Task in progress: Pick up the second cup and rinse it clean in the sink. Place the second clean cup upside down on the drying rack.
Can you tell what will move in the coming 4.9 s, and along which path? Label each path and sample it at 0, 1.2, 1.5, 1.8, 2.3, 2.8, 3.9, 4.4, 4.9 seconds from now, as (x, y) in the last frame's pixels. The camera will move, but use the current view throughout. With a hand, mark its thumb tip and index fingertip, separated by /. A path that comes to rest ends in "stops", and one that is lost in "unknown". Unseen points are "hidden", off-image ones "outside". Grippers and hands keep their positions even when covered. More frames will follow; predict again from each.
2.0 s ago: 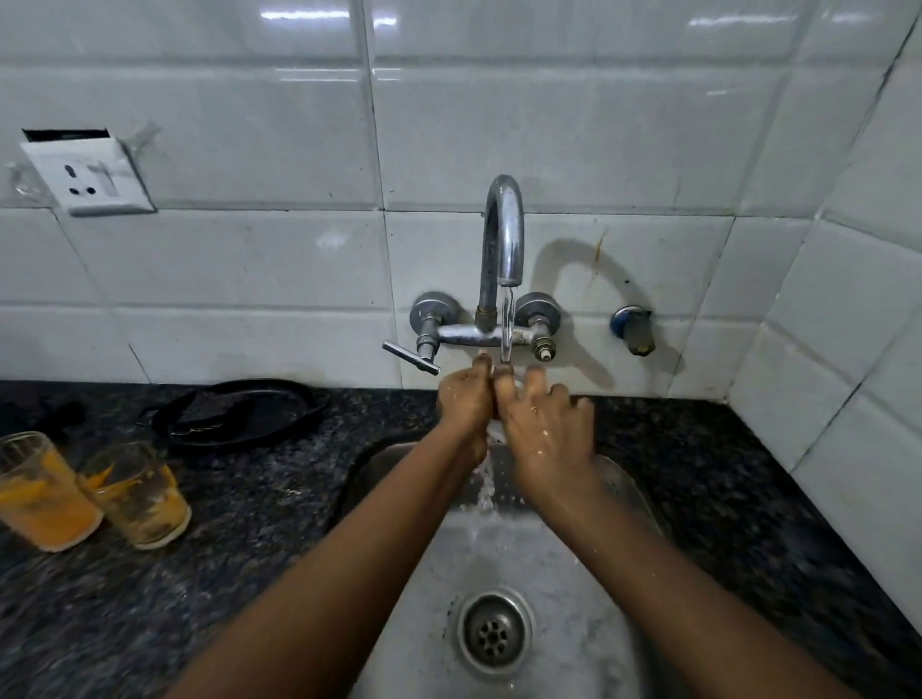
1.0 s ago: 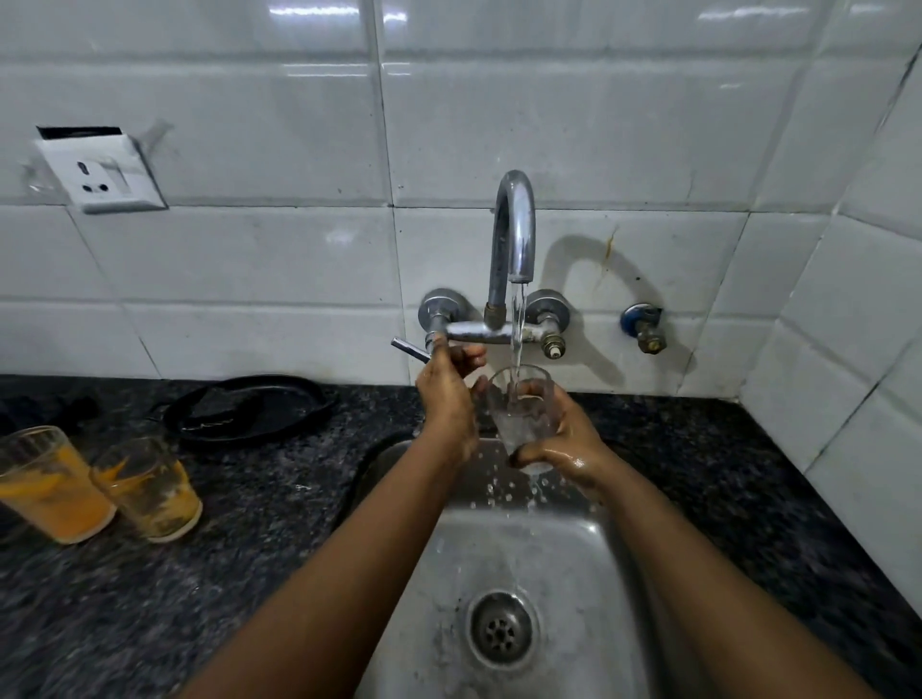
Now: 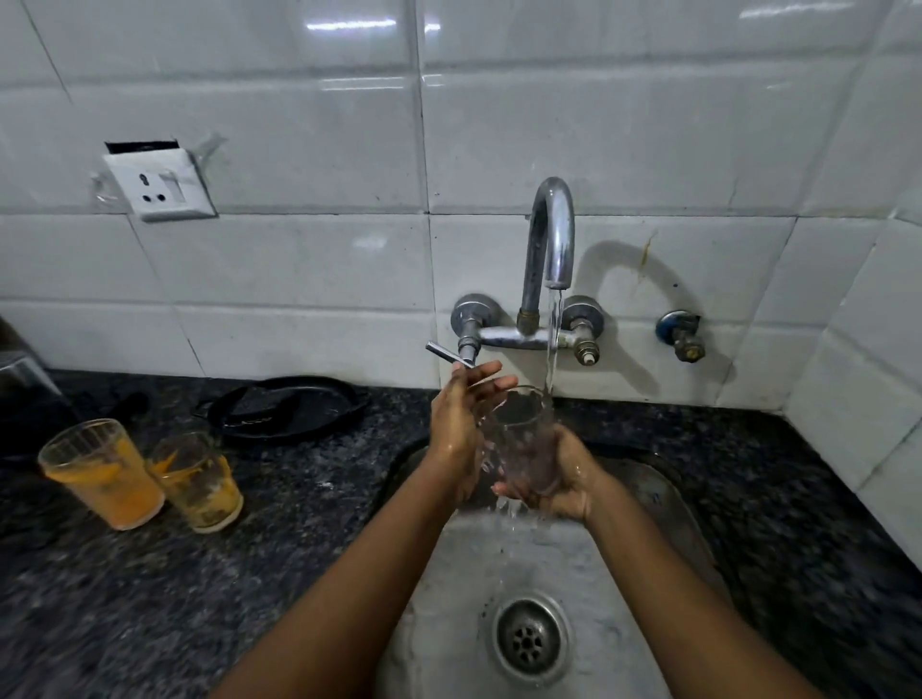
clear drinking glass: (526, 442) (534, 452) (503, 463) (382, 429) outside outside outside outside outside
left hand: (462, 364)/(505, 370) (523, 477)/(535, 484) (502, 556)/(502, 555) (394, 582)/(410, 554) outside outside outside outside outside
right hand: (532, 421)/(499, 442) (502, 428)/(545, 369) (465, 492)/(481, 386) (369, 467)/(341, 385) outside outside outside outside outside

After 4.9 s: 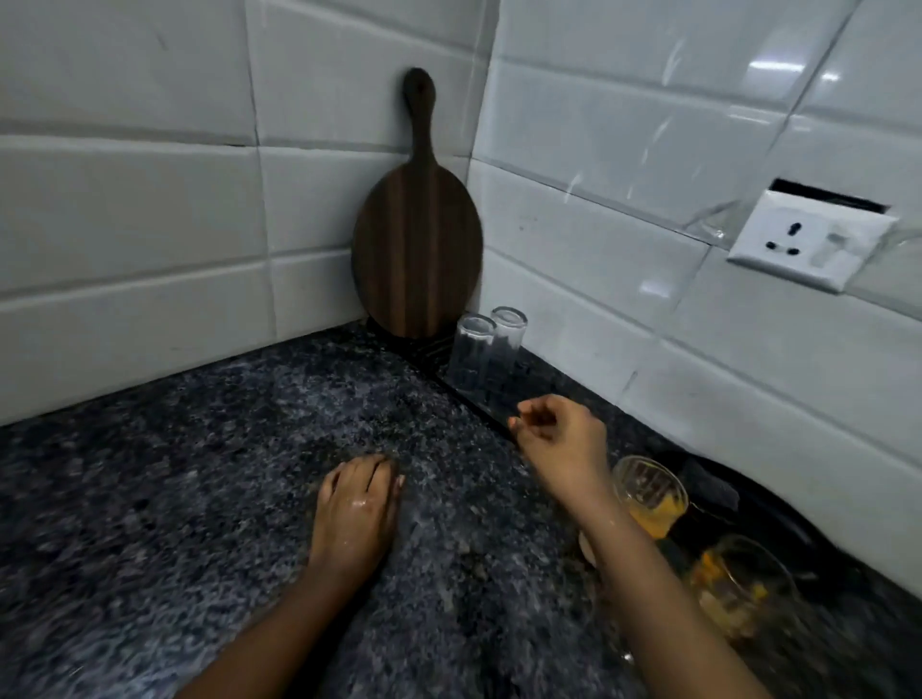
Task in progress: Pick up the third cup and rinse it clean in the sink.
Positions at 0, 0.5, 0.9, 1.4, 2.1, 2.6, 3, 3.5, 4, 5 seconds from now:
short clear drinking glass: (735, 594) (723, 599) outside outside outside outside outside outside outside outside
left hand: (401, 477)/(390, 484) (649, 629)/(637, 638) outside outside outside outside outside outside outside outside
right hand: (512, 417)/(518, 409) (719, 613)/(751, 622) outside outside outside outside outside outside outside outside

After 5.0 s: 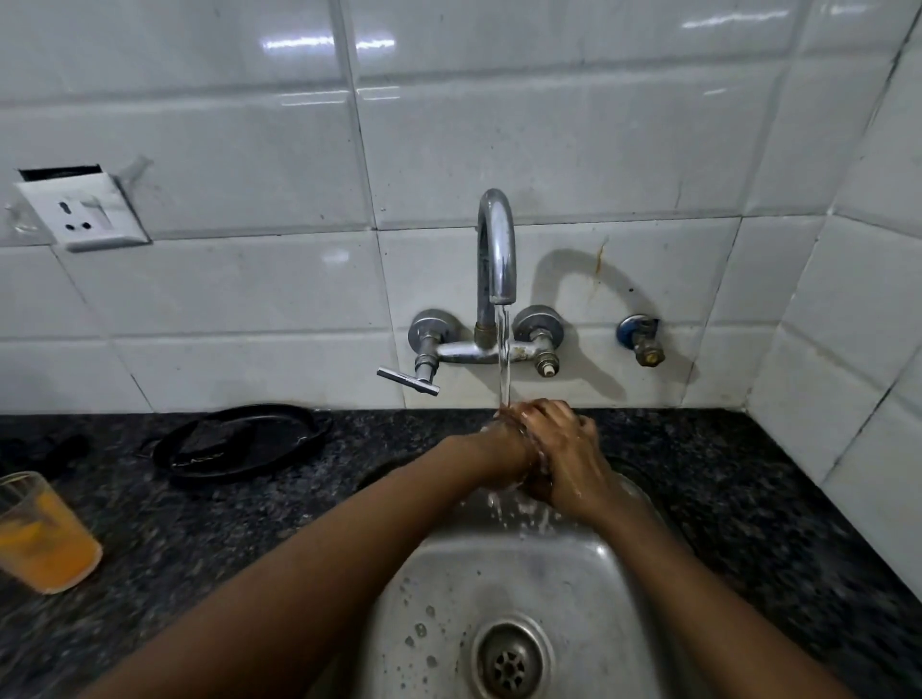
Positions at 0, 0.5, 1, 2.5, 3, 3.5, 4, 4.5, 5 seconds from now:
short clear drinking glass: (521, 447) (518, 458) (512, 473) (510, 464) (528, 455) (516, 484) (518, 464) stops
left hand: (537, 465)/(549, 444) (538, 418)/(533, 456) (516, 403)/(507, 432) (477, 507)/(537, 464) (499, 428)/(518, 451) (493, 396)/(500, 438) (511, 391)/(490, 424) (509, 397)/(498, 430) (526, 380)/(523, 432)
right hand: (511, 478)/(506, 397) (489, 478)/(518, 417) (487, 517)/(501, 449) (524, 485)/(512, 418) (557, 447)/(536, 392) (490, 523)/(499, 446) (496, 511)/(503, 464) (493, 509)/(500, 485) (495, 521)/(506, 462)

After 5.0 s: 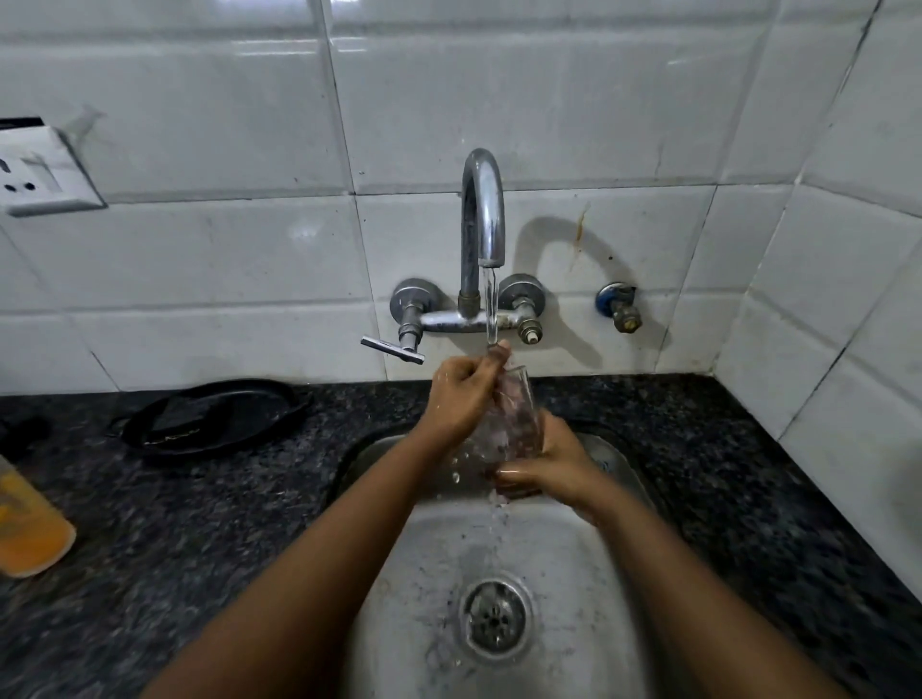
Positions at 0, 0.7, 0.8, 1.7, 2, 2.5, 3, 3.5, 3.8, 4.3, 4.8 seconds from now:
short clear drinking glass: (509, 427) (505, 400) (510, 402) (516, 404) (502, 412) (499, 411) (498, 418) (507, 408) (485, 403) (500, 406) (502, 387)
left hand: (513, 344)/(511, 395) (528, 404)/(537, 403) (510, 361)/(534, 395) (513, 341)/(501, 364) (511, 345)/(506, 374) (501, 331)/(496, 376) (467, 458)/(522, 431) (468, 384)/(493, 403) (461, 346)/(490, 367) (431, 314)/(444, 332) (418, 352)/(382, 346)
right hand: (485, 482)/(493, 426) (503, 427)/(520, 367) (508, 426)/(530, 372) (497, 457)/(514, 412) (499, 460)/(531, 382) (480, 456)/(518, 405) (510, 446)/(498, 384) (541, 406)/(519, 350) (516, 453)/(509, 362) (481, 446)/(485, 389) (477, 426)/(488, 360)

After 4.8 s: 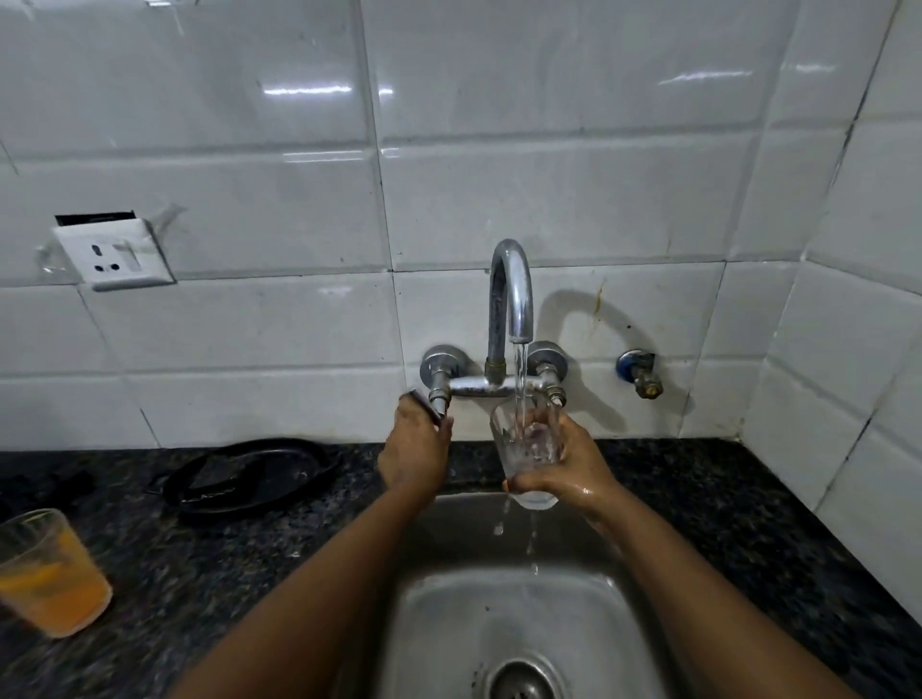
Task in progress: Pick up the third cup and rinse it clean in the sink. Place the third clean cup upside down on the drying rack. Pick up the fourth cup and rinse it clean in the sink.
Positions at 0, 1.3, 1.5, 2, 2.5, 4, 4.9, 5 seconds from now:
short clear drinking glass: (529, 451) (351, 516) (147, 463) outside (16, 467) stops
tall ribbed drinking glass: (46, 575) (46, 575) (46, 575) (46, 575) (46, 575) (209, 585) (523, 474) (522, 479)
chrome faucet lever handle: (426, 409) (396, 417) (390, 418) (390, 418) (390, 418) (390, 418) (434, 407) (425, 412)
left hand: (446, 414)/(412, 408) (354, 559)/(345, 570) (124, 572)/(125, 609) outside outside (77, 633)/(75, 654) (419, 383)/(432, 429) (397, 392)/(439, 427)
right hand: (505, 490)/(515, 424) (323, 548)/(323, 454) (96, 515)/(106, 419) outside outside (136, 600)/(229, 591) (491, 470)/(525, 423) (491, 471)/(523, 426)

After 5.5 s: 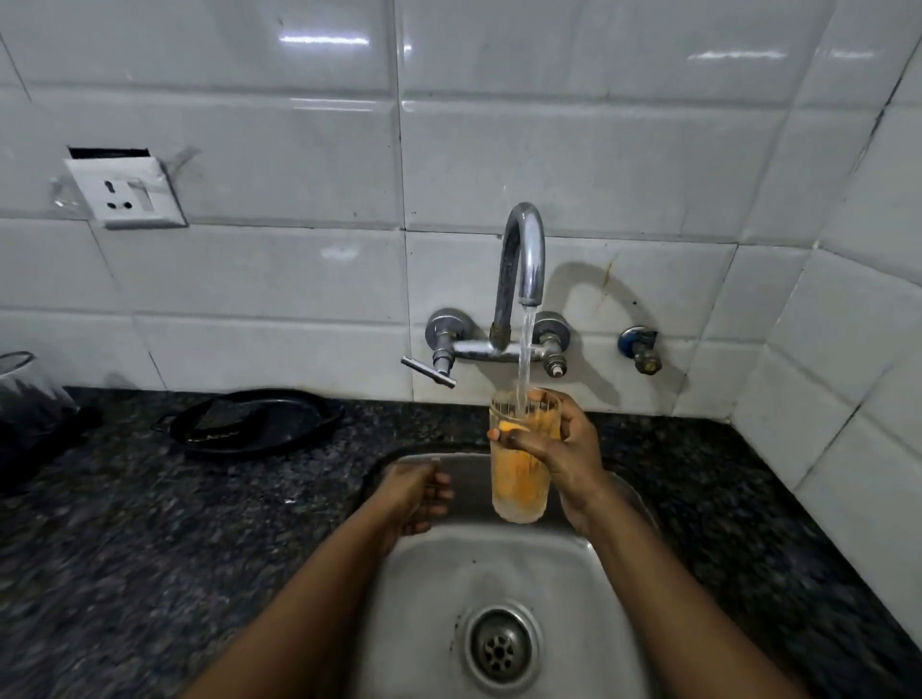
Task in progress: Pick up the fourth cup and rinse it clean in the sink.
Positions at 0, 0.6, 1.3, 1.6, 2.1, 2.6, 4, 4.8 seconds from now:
tall ribbed drinking glass: (521, 457) (514, 507) (515, 452) (514, 430) (520, 421) (540, 423) (517, 461) (524, 462)
left hand: (436, 458)/(451, 484) (432, 475)/(445, 501) (490, 428)/(502, 424) (506, 412)/(521, 395) (530, 437)/(543, 431) (549, 434)/(553, 441) (528, 390)/(515, 420) (536, 385)/(522, 417)
right hand: (495, 439)/(520, 398) (505, 449)/(476, 492) (509, 502)/(510, 432) (509, 462)/(498, 388) (514, 458)/(510, 378) (519, 464)/(525, 380) (492, 514)/(517, 472) (504, 505)/(538, 470)

